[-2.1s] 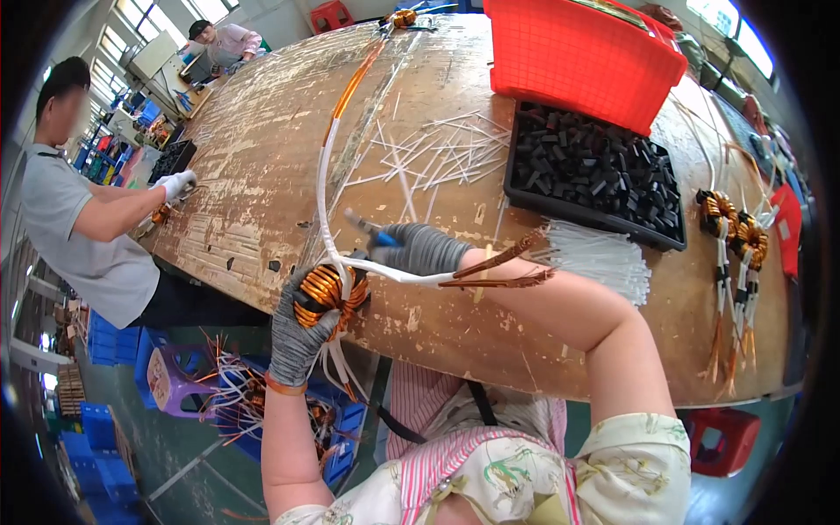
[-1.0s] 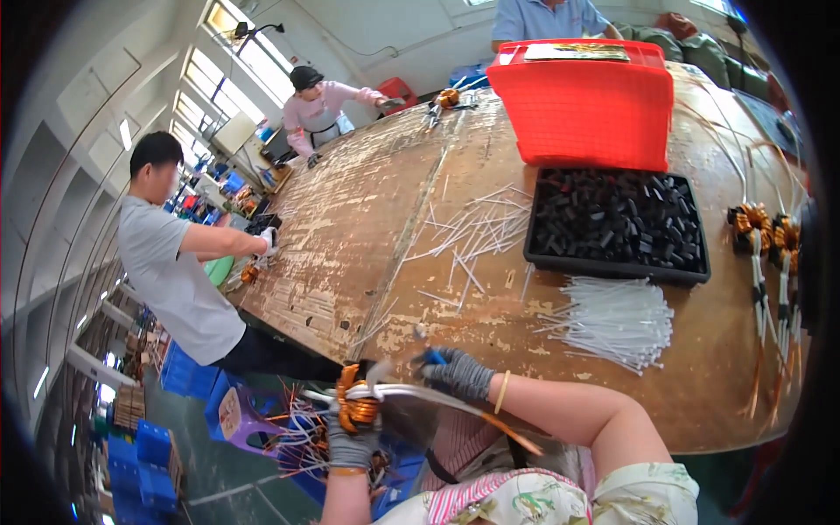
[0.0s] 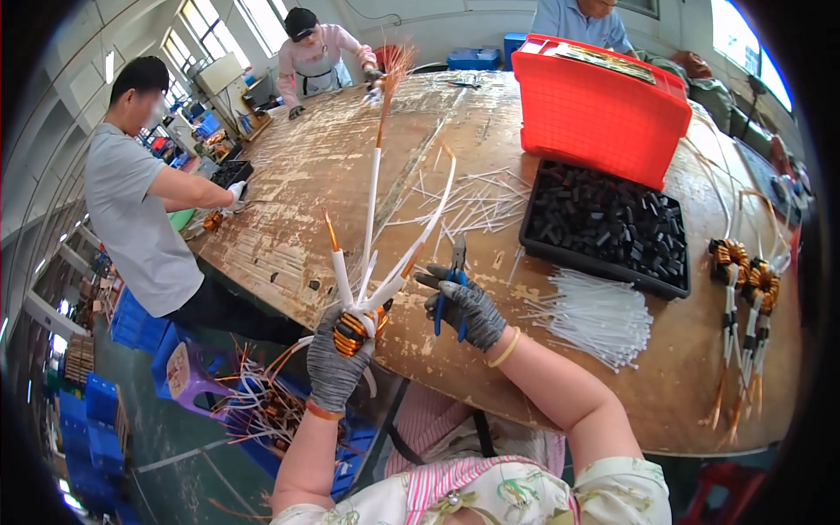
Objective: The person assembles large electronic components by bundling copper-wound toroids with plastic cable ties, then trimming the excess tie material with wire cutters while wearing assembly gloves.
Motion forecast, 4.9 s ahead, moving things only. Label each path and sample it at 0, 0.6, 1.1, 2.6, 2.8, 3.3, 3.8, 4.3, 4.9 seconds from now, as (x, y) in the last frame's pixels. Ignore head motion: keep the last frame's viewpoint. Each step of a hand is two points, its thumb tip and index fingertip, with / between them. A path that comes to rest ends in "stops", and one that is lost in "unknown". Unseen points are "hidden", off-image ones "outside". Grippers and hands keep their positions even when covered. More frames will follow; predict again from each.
blue-handled wire cutters: (454, 278) (417, 274) (434, 329) (429, 253) (418, 282) (399, 291) (386, 295) (384, 284) (375, 282)
right hand: (448, 284)/(430, 268) (421, 301)/(404, 296) (422, 331)/(406, 321) (424, 275)/(433, 249) (430, 293)/(414, 269) (415, 295)/(389, 264) (408, 301)/(407, 293) (399, 291)/(383, 264) (384, 284)/(362, 267)

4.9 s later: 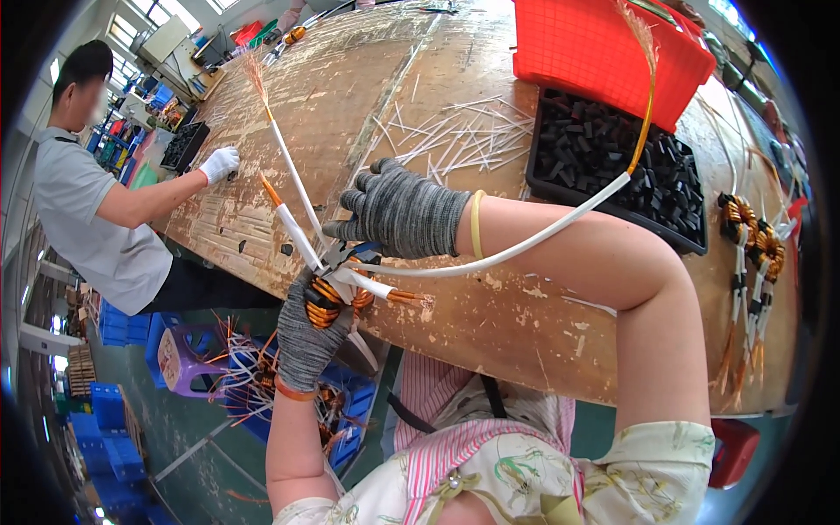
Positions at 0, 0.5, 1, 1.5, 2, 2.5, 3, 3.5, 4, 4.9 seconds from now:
copper-wound toroid with white-sleeved leads: (335, 298) (338, 288) (334, 286) (347, 280) (357, 264) (355, 244) (343, 254) (367, 227) (410, 234) (424, 249)
blue-handled wire cutters: (357, 248) (385, 215) (441, 194) stops
left hand: (351, 311)/(317, 271) (353, 303)/(320, 259) (348, 300)/(309, 260) (371, 297)/(335, 255) (379, 333)/(343, 301) (372, 310)/(351, 293) (404, 275)/(399, 284) (422, 238)/(416, 251) (446, 278)/(445, 272) (500, 293)/(497, 281)
right hand: (368, 247)/(338, 229) (407, 232)/(406, 217) (411, 272)/(378, 208) (278, 216)/(296, 227) (321, 149)/(337, 165) (374, 200)/(395, 177) (398, 359)/(428, 298) (449, 340)/(450, 347) (541, 373)/(532, 373) (624, 350)/(619, 364)

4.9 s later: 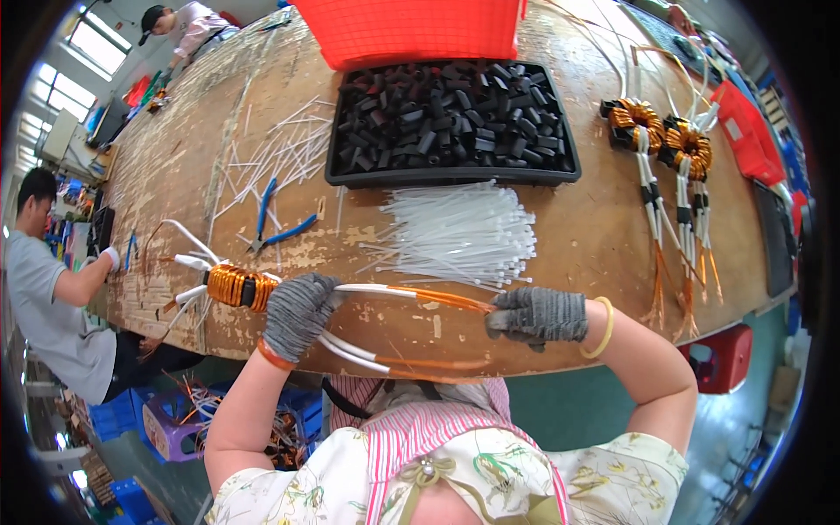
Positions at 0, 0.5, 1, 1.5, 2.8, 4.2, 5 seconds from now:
left hand: (340, 297)/(335, 287) (324, 262)/(329, 270) (337, 262)/(332, 262) (344, 267)/(334, 267) (337, 243)/(333, 254) (349, 255)/(341, 257) (348, 254)/(336, 258)
right hand: (487, 322)/(495, 336) (512, 302)/(492, 289) (483, 282)/(442, 267) (516, 242)/(494, 249) (498, 267)/(467, 244) (446, 87)/(459, 78) (536, 116)/(526, 114)

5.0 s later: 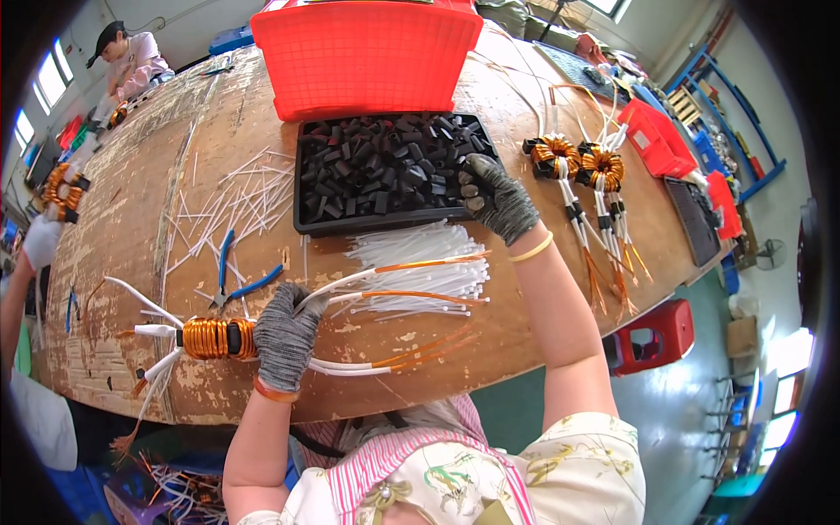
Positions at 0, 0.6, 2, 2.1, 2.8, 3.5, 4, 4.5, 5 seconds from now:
small black sleeve: (466, 171) hidden (502, 273) (501, 273) (473, 277) (427, 273) (365, 289) (326, 314) (311, 308)
left hand: (323, 299)/(309, 304) (316, 298)/(304, 302) (456, 289)/(463, 278) (456, 289)/(464, 278) (457, 290)/(460, 277) (347, 297)/(349, 283) (319, 314)/(316, 303) (331, 324)/(327, 308) (316, 317)/(309, 306)
right hand: (479, 160)/(470, 159) (472, 266)/(479, 220) (520, 255)/(498, 258) (519, 256)/(497, 259) (481, 272)/(473, 267) (438, 278)/(433, 261) (373, 287)/(369, 278) (351, 351)/(352, 356) (410, 325)/(391, 317)

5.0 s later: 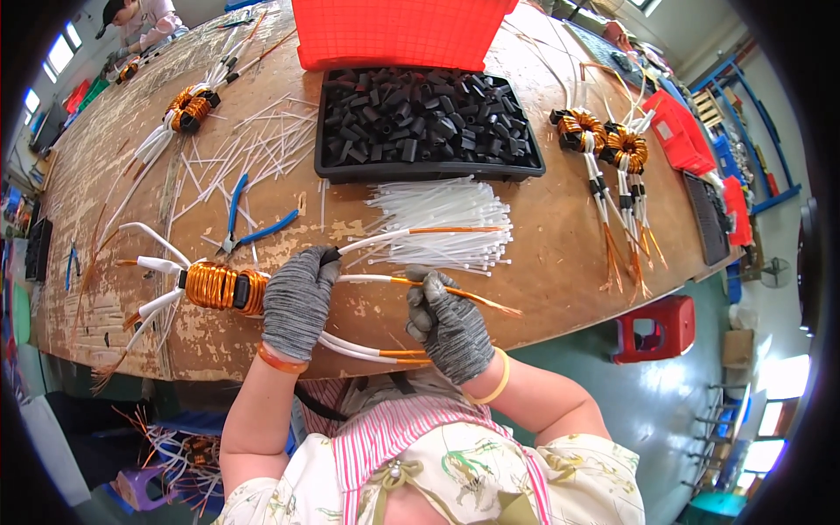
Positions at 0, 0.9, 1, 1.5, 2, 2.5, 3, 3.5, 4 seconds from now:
copper-wound toroid with white-sleeved leads: (227, 289) (237, 288) (239, 288) (243, 287) stops
small black sleeve: (329, 255) (338, 269) (337, 269) (339, 268) stops
small black sleeve: hidden hidden hidden hidden (545, 274) (539, 273) (535, 275) (528, 275) (508, 275)
left hand: (335, 265)/(327, 253) (437, 285)/(441, 271) (458, 288)/(468, 274) (486, 287)/(496, 275) (482, 283)/(496, 273) (484, 281)/(497, 271) (486, 282)/(498, 270) (484, 281)/(496, 269) (491, 282)/(500, 269)
right hand: (435, 278)/(414, 269) (522, 284)/(497, 287) (525, 279)/(498, 286) (598, 261)/(578, 267) (566, 265)/(551, 254) (562, 264)/(544, 254) (551, 272)/(538, 260) (539, 273)/(532, 258) (511, 278)/(510, 260)

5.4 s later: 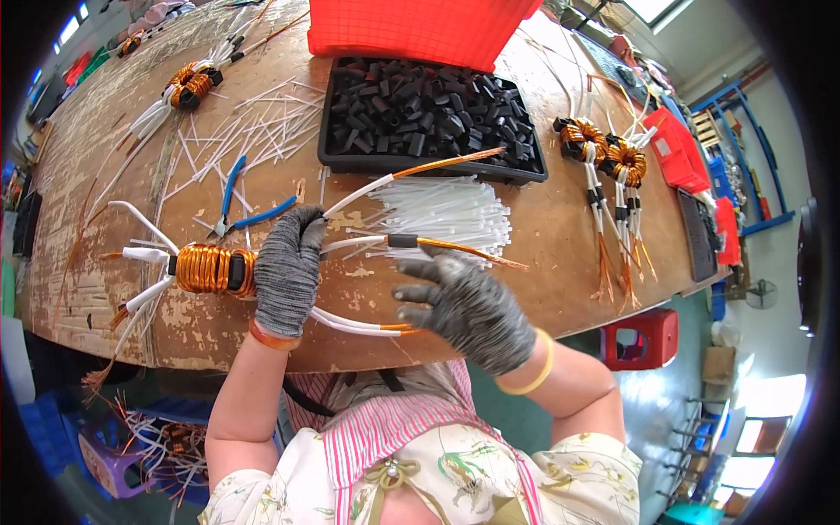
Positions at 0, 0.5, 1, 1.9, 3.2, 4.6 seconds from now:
small black sleeve: (316, 219) (323, 218) (324, 220) (329, 236) stops
small black sleeve: (403, 240) (348, 239) (334, 244) stops
left hand: (316, 224)/(319, 214) (318, 225)/(316, 203) (322, 227)/(313, 205) (368, 331)/(375, 312) (371, 328)/(371, 312) (372, 325)/(370, 309)
right hand: (436, 271)/(410, 241) (349, 245)/(349, 227) (340, 246)/(339, 240) (421, 373)/(410, 343) (506, 292)/(487, 313) (505, 112)/(510, 106)

